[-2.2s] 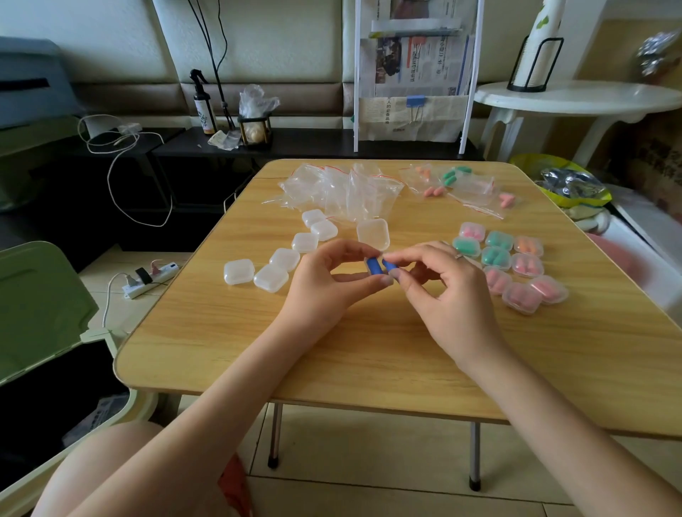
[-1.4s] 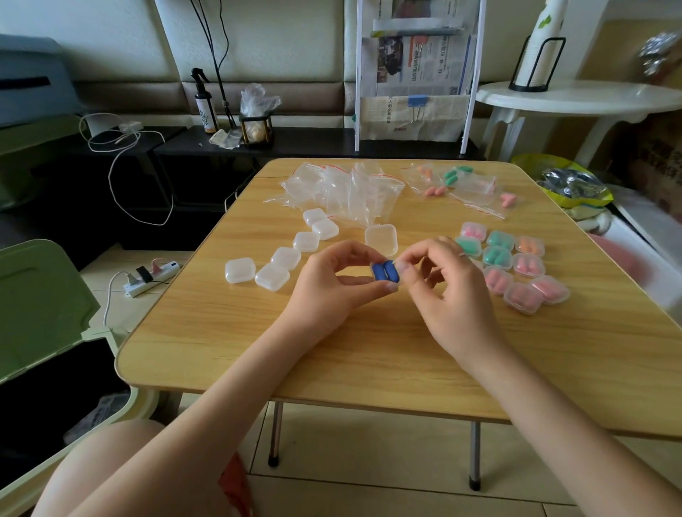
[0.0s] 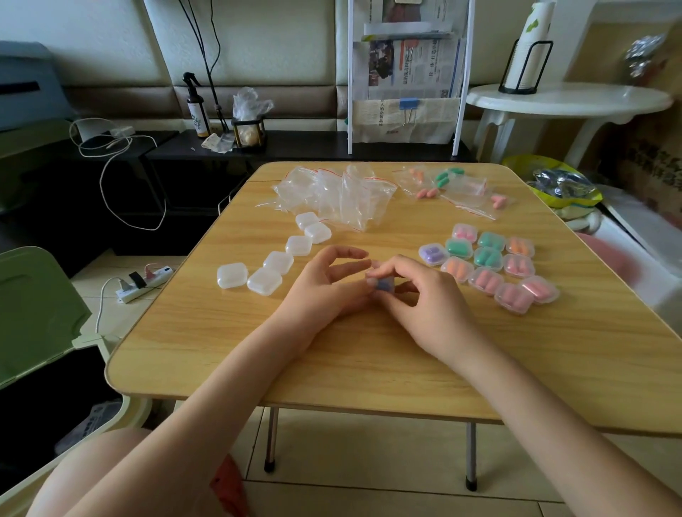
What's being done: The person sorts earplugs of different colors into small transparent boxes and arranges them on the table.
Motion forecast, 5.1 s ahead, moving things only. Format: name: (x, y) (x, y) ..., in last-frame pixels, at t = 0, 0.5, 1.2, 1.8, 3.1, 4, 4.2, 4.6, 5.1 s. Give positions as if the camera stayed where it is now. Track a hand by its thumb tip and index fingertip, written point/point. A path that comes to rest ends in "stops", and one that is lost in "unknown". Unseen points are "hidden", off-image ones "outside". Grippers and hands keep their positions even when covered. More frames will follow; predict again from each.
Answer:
clear box for blue earplugs: (383, 282) (411, 254) (420, 244) hidden (425, 243) stops
pair of blue earplugs: (384, 284) (411, 254) (420, 244) hidden (425, 243) stops
small clear box: (278, 262) (278, 262) (278, 262) hidden (321, 261) stops
small clear zip bag: (478, 199) (478, 199) (478, 199) (478, 199) (458, 187) (386, 253) (386, 248) (380, 253) (377, 251)
pair of pink earplugs: (499, 201) (499, 201) (499, 201) (499, 201) hidden (390, 253) (390, 246) (385, 255) (382, 254)
left hand: (376, 281)/(369, 258) (380, 282)/(372, 264) (376, 282)/(373, 270) (299, 242)/(305, 227) (296, 287)/(309, 266) (391, 289)/(391, 273) (387, 267)/(387, 278) (381, 263)/(382, 276) (377, 267)/(377, 276)
right hand: (372, 289)/(369, 277) (409, 259)/(399, 237) (414, 232)/(415, 241) (400, 233)/(402, 246) (478, 205)/(473, 205) (398, 277)/(387, 254) (389, 293)/(379, 263) (394, 279)/(388, 265) (389, 279)/(386, 261)

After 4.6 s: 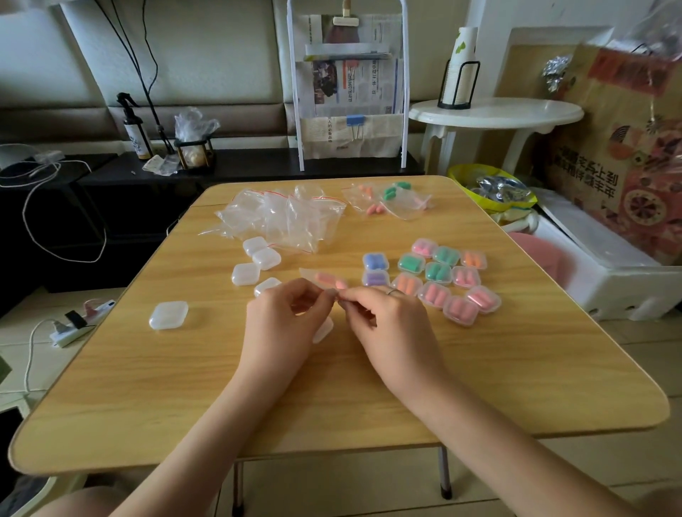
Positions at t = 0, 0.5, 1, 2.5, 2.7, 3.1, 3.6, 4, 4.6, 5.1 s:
small clear zip bag: (324, 281) (320, 280) (311, 273) (339, 287) (336, 280) (339, 275) (352, 271) (348, 280) (347, 293) (345, 293)
pair of pink earplugs: (331, 280) (327, 280) (311, 272) hidden (341, 285) (340, 276) (331, 276) (327, 297) stops
left hand: (329, 288)/(331, 301) (326, 292)/(326, 302) (327, 284)/(325, 299) (322, 308)/(325, 315) (319, 288)/(316, 310) (329, 287)/(324, 308) (310, 274)/(303, 268) (311, 271)/(309, 269) (320, 282)/(308, 268) (311, 278)/(299, 268)
right hand: (344, 303)/(337, 289) (339, 304)/(334, 287) (329, 300)/(328, 296) (354, 300)/(357, 303) (345, 298)/(351, 295) (348, 304)/(340, 301) (355, 289)/(346, 261) (356, 288)/(340, 277) (356, 298)/(330, 288) (350, 303)/(324, 265)

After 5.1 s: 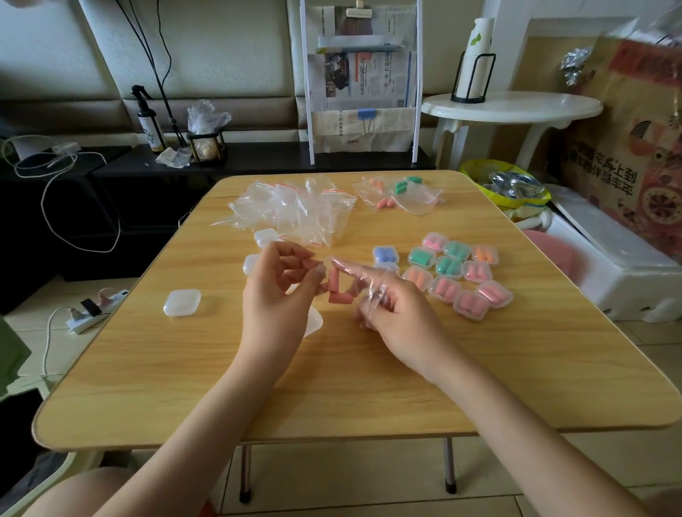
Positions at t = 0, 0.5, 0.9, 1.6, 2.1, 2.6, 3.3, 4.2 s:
small clear zip bag: (356, 284) (357, 289) (351, 283) (364, 272) (359, 283) (359, 279) (353, 269) (349, 268)
pair of pink earplugs: (337, 290) (340, 297) (334, 296) (354, 280) (342, 289) (345, 280) (353, 267) (349, 281)
left hand: (321, 269)/(311, 258) (320, 271)/(314, 261) (310, 264)/(301, 262) (335, 273)/(315, 253) (337, 273)/(332, 279) (333, 279)/(323, 266) (319, 270)/(303, 266) (333, 269)/(334, 274)
right hand: (360, 295)/(335, 256) (360, 298)/(338, 282) (332, 298)/(337, 289) (351, 281)/(346, 260) (345, 287)/(334, 264) (337, 288)/(337, 261) (347, 285)/(352, 248) (348, 286)/(347, 278)

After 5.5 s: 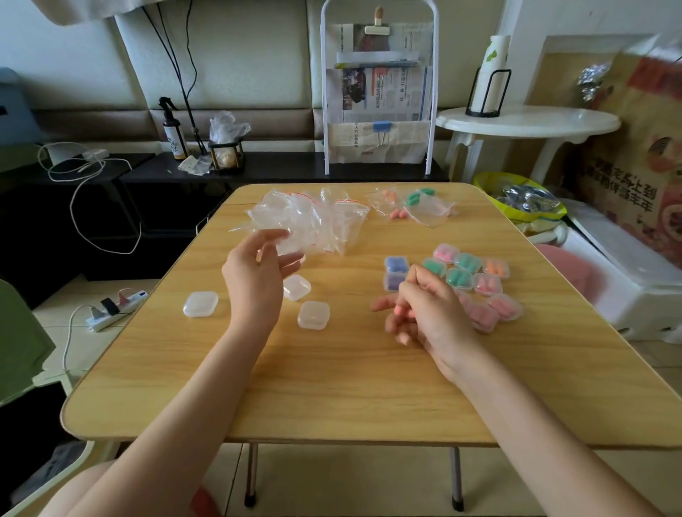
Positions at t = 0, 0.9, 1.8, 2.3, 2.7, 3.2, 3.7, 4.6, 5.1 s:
small clear box: (313, 314) (313, 314) (324, 315) (336, 323) (334, 317) (341, 316) (322, 325) (334, 322) (347, 326)
left hand: (265, 247)/(288, 231) (324, 255)/(330, 235) (333, 327)/(330, 291) (328, 318)/(330, 298) (325, 313)/(330, 295) (332, 311)/(343, 293) (330, 291)/(330, 311) (323, 301)/(347, 308) (349, 332)/(338, 283)
right hand: (397, 292)/(409, 298) (393, 298)/(379, 312) (342, 314)/(333, 275) (345, 305)/(336, 307) (345, 310)/(332, 301) (358, 307)/(344, 300) (330, 328)/(325, 282) (340, 316)/(342, 318) (365, 294)/(364, 314)

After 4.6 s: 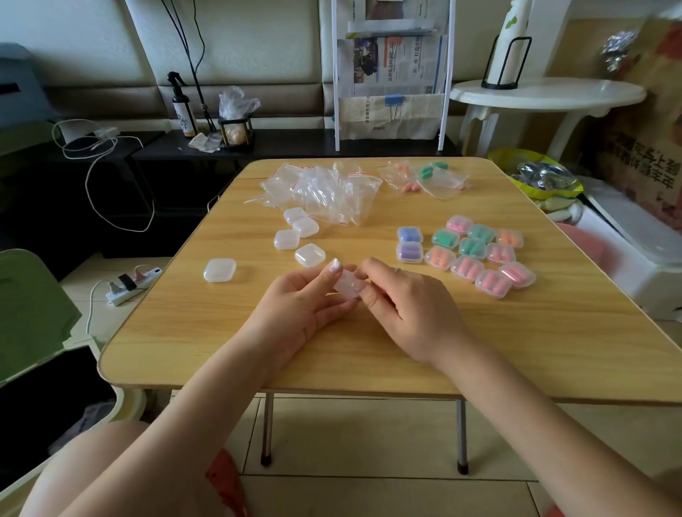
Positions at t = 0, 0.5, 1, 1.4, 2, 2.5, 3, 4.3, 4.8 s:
small clear box: (350, 285) (362, 290) (352, 280) (355, 272) (376, 281) (355, 268) (360, 268) (362, 268) (366, 273)
pair of pink earplugs: hidden hidden hidden hidden (369, 284) (400, 262) (377, 254) (364, 278) (365, 273)
left hand: (340, 263)/(363, 271) (365, 292)/(354, 247) (351, 277)/(340, 272) (352, 275)/(357, 256) (378, 290)/(377, 257) (357, 281)/(357, 270) (359, 277)/(367, 267) (374, 285)/(347, 256) (364, 275)/(357, 265)
right hand: (356, 278)/(357, 281) (379, 259)/(378, 279) (398, 258)/(380, 262) (376, 256)/(388, 271) (362, 266)/(375, 276) (386, 269)/(375, 249) (383, 259)/(369, 247) (382, 253)/(367, 227) (362, 276)/(355, 257)

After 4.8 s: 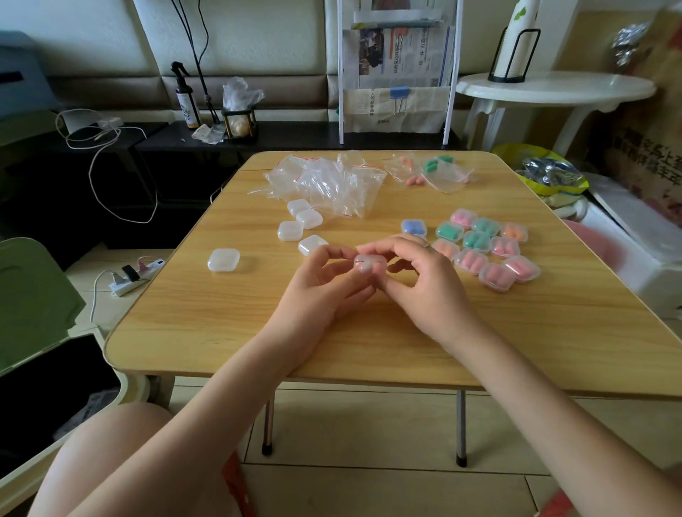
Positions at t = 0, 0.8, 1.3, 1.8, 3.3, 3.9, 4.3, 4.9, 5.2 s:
small clear box: (370, 263) (398, 237) (428, 199) (420, 209) (426, 206) stops
small clear box: (312, 245) (312, 245) (312, 245) (312, 245) (348, 267) (367, 275) (382, 280) stops
pair of pink earplugs: (370, 263) (398, 237) (428, 199) (420, 209) (426, 206) stops
zip bag with peach earplugs: (403, 165) (403, 165) (403, 165) (403, 165) (394, 153) (364, 253) (376, 267) (387, 269) (387, 257)
left hand: (368, 265)/(361, 256) (364, 269)/(356, 258) (380, 273)/(377, 263) (375, 276)/(376, 266) (350, 272)/(370, 259) (363, 249)/(356, 260) (371, 253)/(367, 274) (385, 268)/(376, 278) (374, 246)/(363, 272)
right hand: (366, 266)/(360, 247) (391, 240)/(392, 227) (426, 206)/(423, 200) (428, 200)/(415, 201) (414, 148)/(412, 147) (359, 270)/(375, 276) (378, 254)/(381, 267) (398, 250)/(405, 261) (399, 240)/(412, 244)

